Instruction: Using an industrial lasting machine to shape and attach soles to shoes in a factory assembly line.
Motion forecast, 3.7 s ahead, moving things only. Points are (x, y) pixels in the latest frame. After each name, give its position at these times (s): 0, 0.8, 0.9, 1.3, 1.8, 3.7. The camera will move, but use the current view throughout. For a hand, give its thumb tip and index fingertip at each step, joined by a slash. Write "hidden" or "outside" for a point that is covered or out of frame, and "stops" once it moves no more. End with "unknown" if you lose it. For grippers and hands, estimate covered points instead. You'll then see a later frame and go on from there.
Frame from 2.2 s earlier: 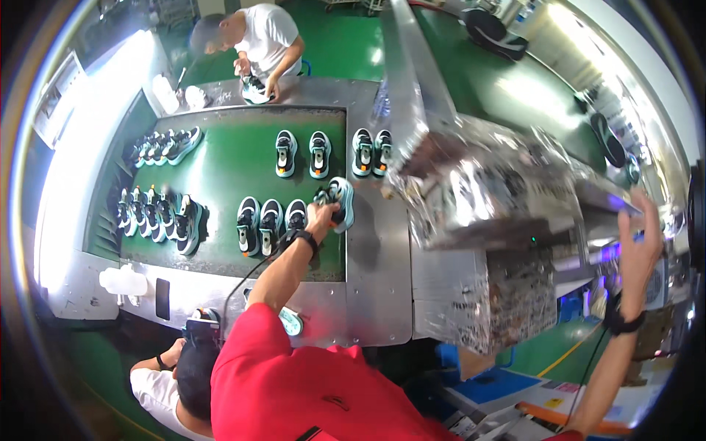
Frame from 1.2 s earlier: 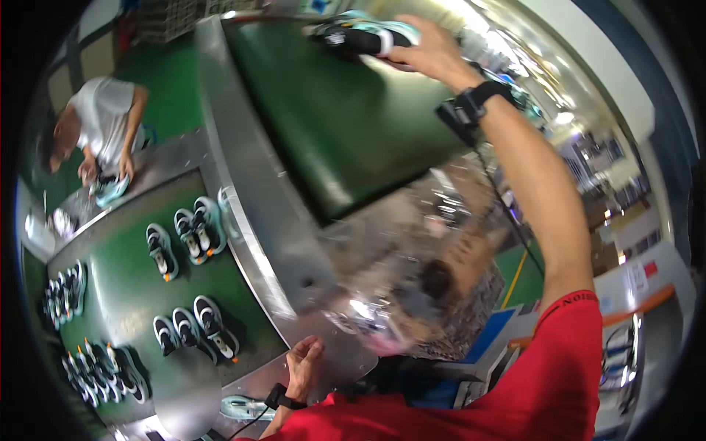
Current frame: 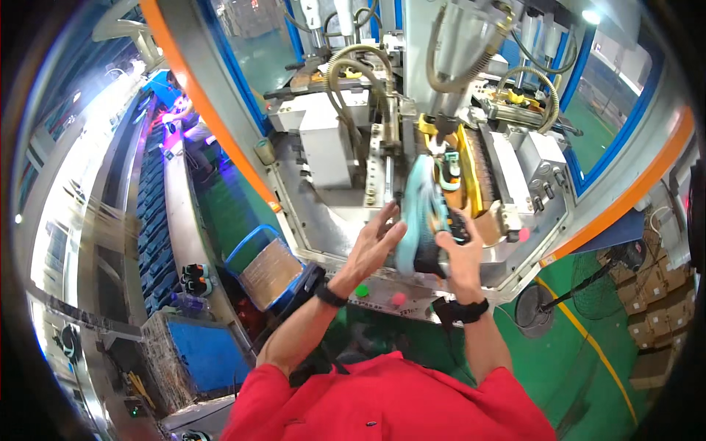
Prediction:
black and teal sneaker: (428, 218) (490, 159) (453, 156) (425, 153) (419, 157) hidden
black and teal sneaker: (450, 169) (411, 171) (383, 185) (263, 240) (286, 269) outside
left hand: (401, 223)/(387, 201) (404, 182)/(407, 185) (374, 205)/(380, 205) (257, 288)/(260, 278) (272, 310)/(272, 306) (285, 440)/(292, 440)
right hand: (438, 236)/(450, 212) (489, 151)/(499, 149) (455, 142)/(469, 143) (420, 153)/(432, 145) (353, 281)/(353, 274) unknown

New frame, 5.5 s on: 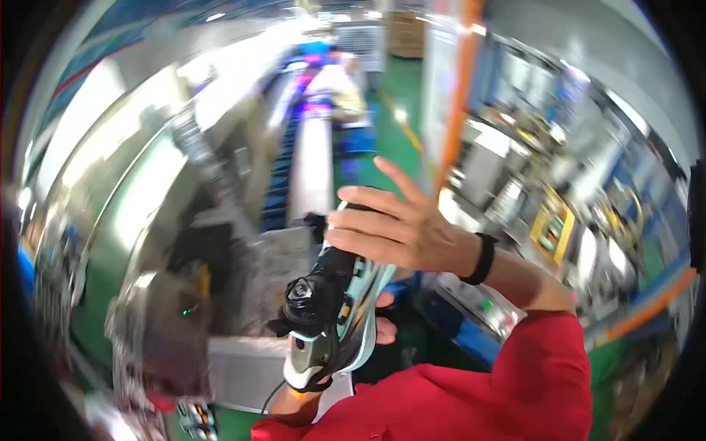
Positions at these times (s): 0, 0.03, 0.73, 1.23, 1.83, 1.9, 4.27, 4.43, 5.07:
black and teal sneaker: (336, 303) (365, 292) (618, 234) (610, 221) (554, 213) (554, 211) hidden hidden hidden
black and teal sneaker: (553, 230) (553, 230) (553, 230) (549, 230) (473, 228) (466, 233) (289, 436) outside outside
left hand: (293, 305)/(361, 282) (319, 303)/(384, 275) (558, 234)/(540, 224) (548, 231)/(543, 232) (464, 242)/(459, 241) (455, 246)/(451, 246) (291, 435)/(293, 440) outside outside
right hand: (367, 232)/(339, 218) (390, 235)/(368, 213) (594, 275)/(602, 269) (609, 253)/(616, 251) (546, 222)/(555, 220) (546, 221)/(555, 218) (434, 102)/(427, 89) (237, 101)/(212, 92) unknown

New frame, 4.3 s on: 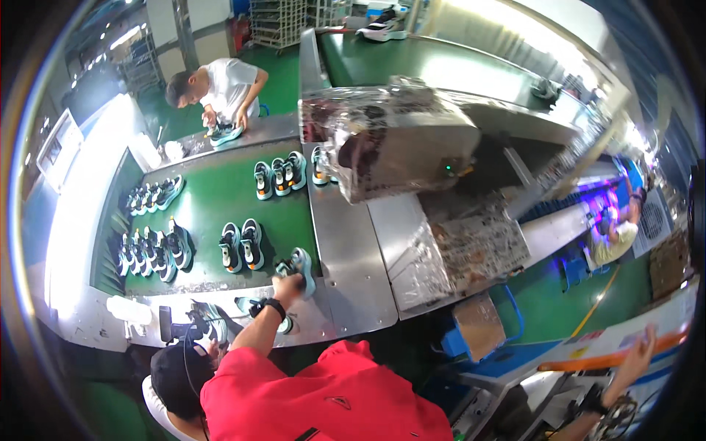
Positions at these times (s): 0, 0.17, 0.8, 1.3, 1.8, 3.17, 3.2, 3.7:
black and teal sneaker: (297, 271) (278, 242) (271, 237) (269, 233) (263, 236) stops
black and teal sneaker: (383, 29) (383, 29) (398, 34) (412, 39) (616, 197) hidden hidden outside
black and teal sneaker: hidden hidden hidden hidden hidden outside outside (547, 418)
left hand: (300, 274)/(292, 275) (282, 252)/(272, 248) (283, 253)/(264, 246) (280, 252)/(262, 242) (492, 272)/(503, 224) outside outside (535, 414)/(536, 403)
right hand: (641, 338)/(649, 327) (627, 173)/(627, 147) unknown

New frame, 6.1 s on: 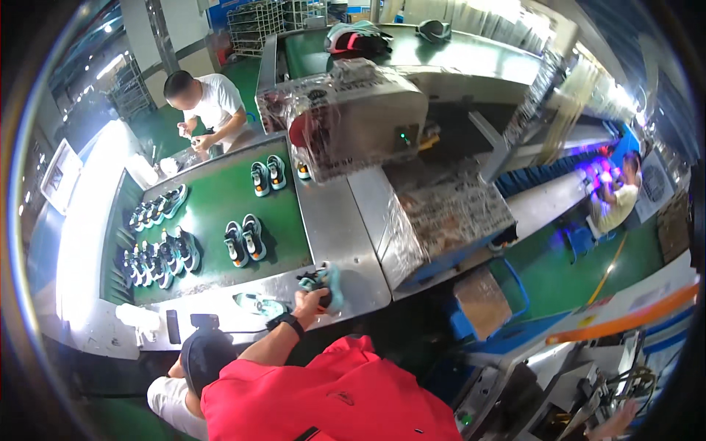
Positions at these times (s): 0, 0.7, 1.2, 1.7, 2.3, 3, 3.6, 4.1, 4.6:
black and teal sneaker: (322, 287) (274, 230) (266, 235) stops
black and teal sneaker: (357, 41) (378, 34) (431, 23) (553, 286) outside outside outside outside outside
black and teal sneaker: hidden hidden hidden outside outside outside (567, 379) (580, 349) (559, 367)
left hand: (326, 288)/(324, 291) (286, 245)/(268, 241) (305, 238)/(295, 229) (521, 256)/(540, 276) outside outside (555, 370)/(558, 357) (558, 342)/(568, 335) (541, 351)/(549, 348)
right hand: (634, 404)/(637, 401) (373, 30)/(344, 20) outside (615, 267)/(608, 256) outside unknown

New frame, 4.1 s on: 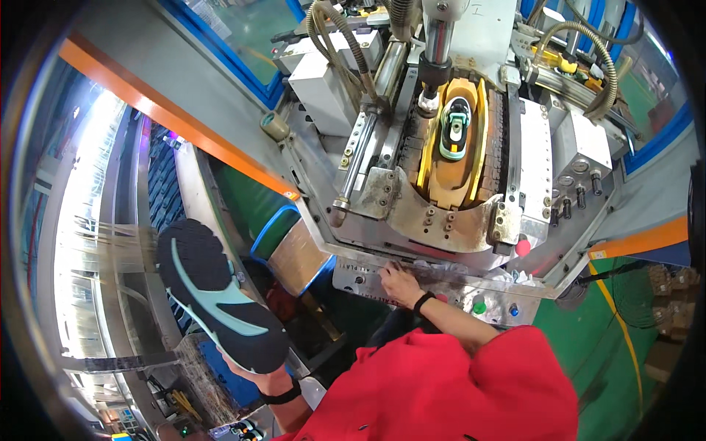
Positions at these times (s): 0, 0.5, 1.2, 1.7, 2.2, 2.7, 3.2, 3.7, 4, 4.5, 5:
black and teal sneaker: hidden hidden hidden hidden hidden hidden hidden (457, 136) (457, 136) (463, 119) (455, 179)
black and teal sneaker: (221, 295) (256, 300) (286, 360) (312, 429) (269, 438) outside stops
black and teal sneaker: hidden hidden hidden outside outside (142, 426) (134, 432) (212, 361) (408, 258) (593, 256) (527, 127)
left hand: (222, 345)/(219, 313) (246, 340)/(247, 313) (299, 372)/(290, 358) (313, 425)/(314, 425) (270, 436)/(277, 440) (281, 431)/(283, 431) outside/(228, 427) (205, 381)/(215, 354) (389, 292)/(371, 237) (478, 141)/(444, 123) (441, 198)/(443, 188)
right hand: (383, 281)/(383, 274) outside unknown

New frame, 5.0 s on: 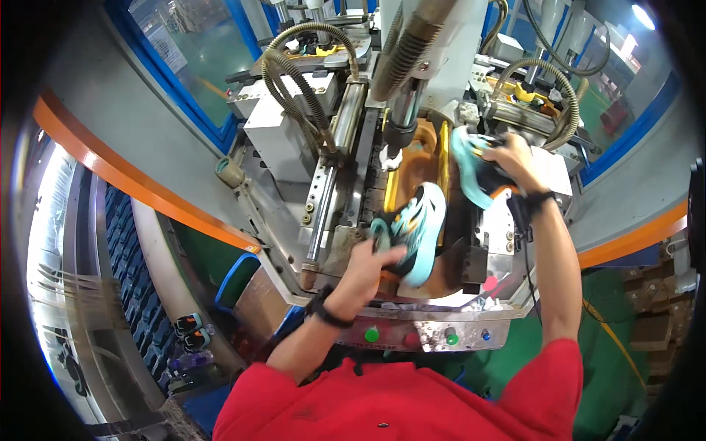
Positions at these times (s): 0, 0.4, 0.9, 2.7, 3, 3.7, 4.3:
black and teal sneaker: (415, 232) (269, 315) (277, 343) (302, 428) outside outside outside
black and teal sneaker: (481, 165) (414, 172) (412, 172) hidden hidden hidden hidden
left hand: (402, 250)/(403, 238) (270, 353)/(261, 333) (272, 363)/(272, 355) (318, 431)/(313, 425) outside outside outside
right hand: (488, 153)/(499, 141) (414, 158)/(422, 150) (352, 309)/(353, 306) unknown

